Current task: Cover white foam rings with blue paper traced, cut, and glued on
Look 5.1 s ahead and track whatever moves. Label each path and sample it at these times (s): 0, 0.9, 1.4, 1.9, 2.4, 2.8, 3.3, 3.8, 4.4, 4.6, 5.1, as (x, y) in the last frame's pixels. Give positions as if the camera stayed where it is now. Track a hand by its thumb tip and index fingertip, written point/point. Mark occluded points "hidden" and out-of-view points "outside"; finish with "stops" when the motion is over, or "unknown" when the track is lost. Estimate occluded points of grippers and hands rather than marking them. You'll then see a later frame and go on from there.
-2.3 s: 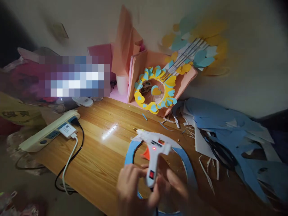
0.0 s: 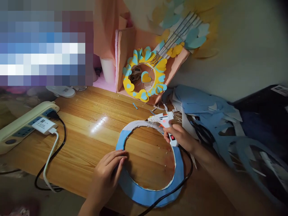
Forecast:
white hot glue gun: (166, 122) (195, 137) (198, 139) (190, 133) (177, 125) (163, 122) (149, 125) (148, 127) (155, 123) (159, 123) (171, 125)
right hand: (163, 128)/(169, 141) (191, 142)/(197, 157) (193, 145)/(196, 155) (187, 140)/(194, 153) (175, 132)/(182, 144) (162, 129)/(169, 140) (148, 133)/(155, 142) (147, 136)/(152, 144) (154, 130)/(160, 139) (158, 129)/(164, 139) (168, 131)/(175, 142)

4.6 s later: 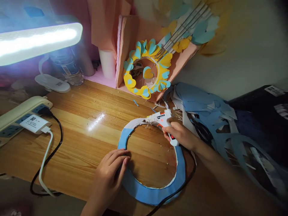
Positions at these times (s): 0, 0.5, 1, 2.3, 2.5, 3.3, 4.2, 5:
white hot glue gun: (163, 121) (176, 123) (189, 127) (202, 134) (204, 135) (163, 122) (151, 119) (168, 116)
right hand: (162, 128)/(168, 137) (172, 129)/(179, 140) (183, 133)/(190, 145) (194, 141)/(202, 152) (196, 141)/(203, 151) (159, 130)/(163, 139) (150, 125)/(154, 133) (165, 122)/(170, 130)

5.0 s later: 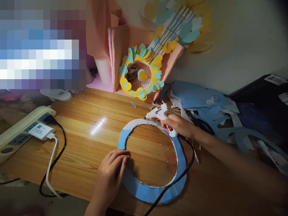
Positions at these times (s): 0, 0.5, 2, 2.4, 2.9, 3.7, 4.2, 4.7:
white hot glue gun: (161, 115) (172, 117) (188, 144) (114, 140) (104, 123) (94, 105) stops
foam ring covered in blue paper: (152, 161) (152, 160) (154, 166) (154, 166) (154, 166) (151, 159) (162, 165) (162, 165)
curved blue paper strip: hidden hidden hidden hidden (245, 134) (218, 128) (238, 123) (194, 188)
left hand: (126, 161)/(131, 159) (126, 161)/(131, 158) (146, 198)/(153, 187) (109, 174)/(105, 166) unknown
right hand: (160, 120)/(167, 128) (171, 123)/(178, 130) (182, 161)/(172, 156) (109, 174)/(104, 164) (229, 142)/(221, 137) (228, 142)/(228, 145) (274, 153)/(258, 144) (233, 171)/(218, 177)

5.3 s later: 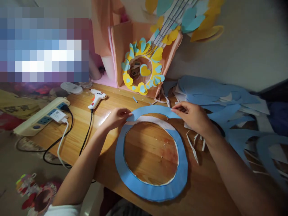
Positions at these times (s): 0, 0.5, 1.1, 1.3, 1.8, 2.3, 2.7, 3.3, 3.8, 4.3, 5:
curved blue paper strip: (153, 110) (151, 114) (151, 116) (151, 116) (151, 117) (151, 117) (151, 117) stops
left hand: (133, 114)/(132, 118) (131, 118)/(130, 120) (131, 119)/(130, 120) (131, 119)/(130, 120) stops
right hand: (171, 109)/(172, 110) (167, 113)/(169, 115) (167, 115)/(169, 117) (168, 116)/(170, 116) (169, 117)/(170, 117) (168, 117)/(170, 117) (168, 117)/(170, 117) (168, 117)/(170, 117) (167, 118)/(169, 117) (166, 121)/(168, 120) (168, 122)/(168, 122)

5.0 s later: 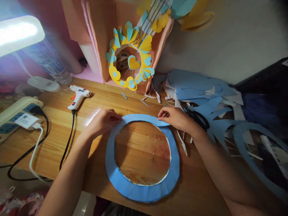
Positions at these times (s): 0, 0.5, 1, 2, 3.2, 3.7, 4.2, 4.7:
left hand: (121, 120)/(123, 120) (121, 120)/(123, 120) (120, 120)/(121, 120) (146, 133)/(147, 119) (156, 138)/(159, 123) (157, 136)/(160, 124) (134, 125)/(130, 113) (121, 133)/(118, 134)
right hand: (159, 118)/(159, 118) (160, 117)/(160, 119) (160, 119)/(159, 121) (145, 131)/(143, 116) (167, 134)/(166, 121) (166, 135)/(166, 122) (163, 139)/(161, 124) (169, 133)/(170, 118)

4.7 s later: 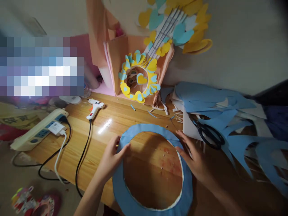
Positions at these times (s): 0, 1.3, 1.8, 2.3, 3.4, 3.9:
foam ring covered in blue paper: (153, 173) (157, 161) (171, 150) (138, 122) (122, 150) (142, 106)
curved blue paper strip: (149, 128) hidden hidden hidden (217, 187) (232, 143)
left hand: (130, 143)/(127, 143) (139, 195)/(153, 174) outside/(164, 169) (144, 180)/(139, 186) (213, 212)/(213, 173) (181, 182)/(185, 172)
right hand: (177, 146)/(178, 131) (221, 200)/(188, 178) (202, 203)/(169, 188) (194, 175)/(260, 162) (225, 184)/(225, 175) (210, 160)/(221, 160)

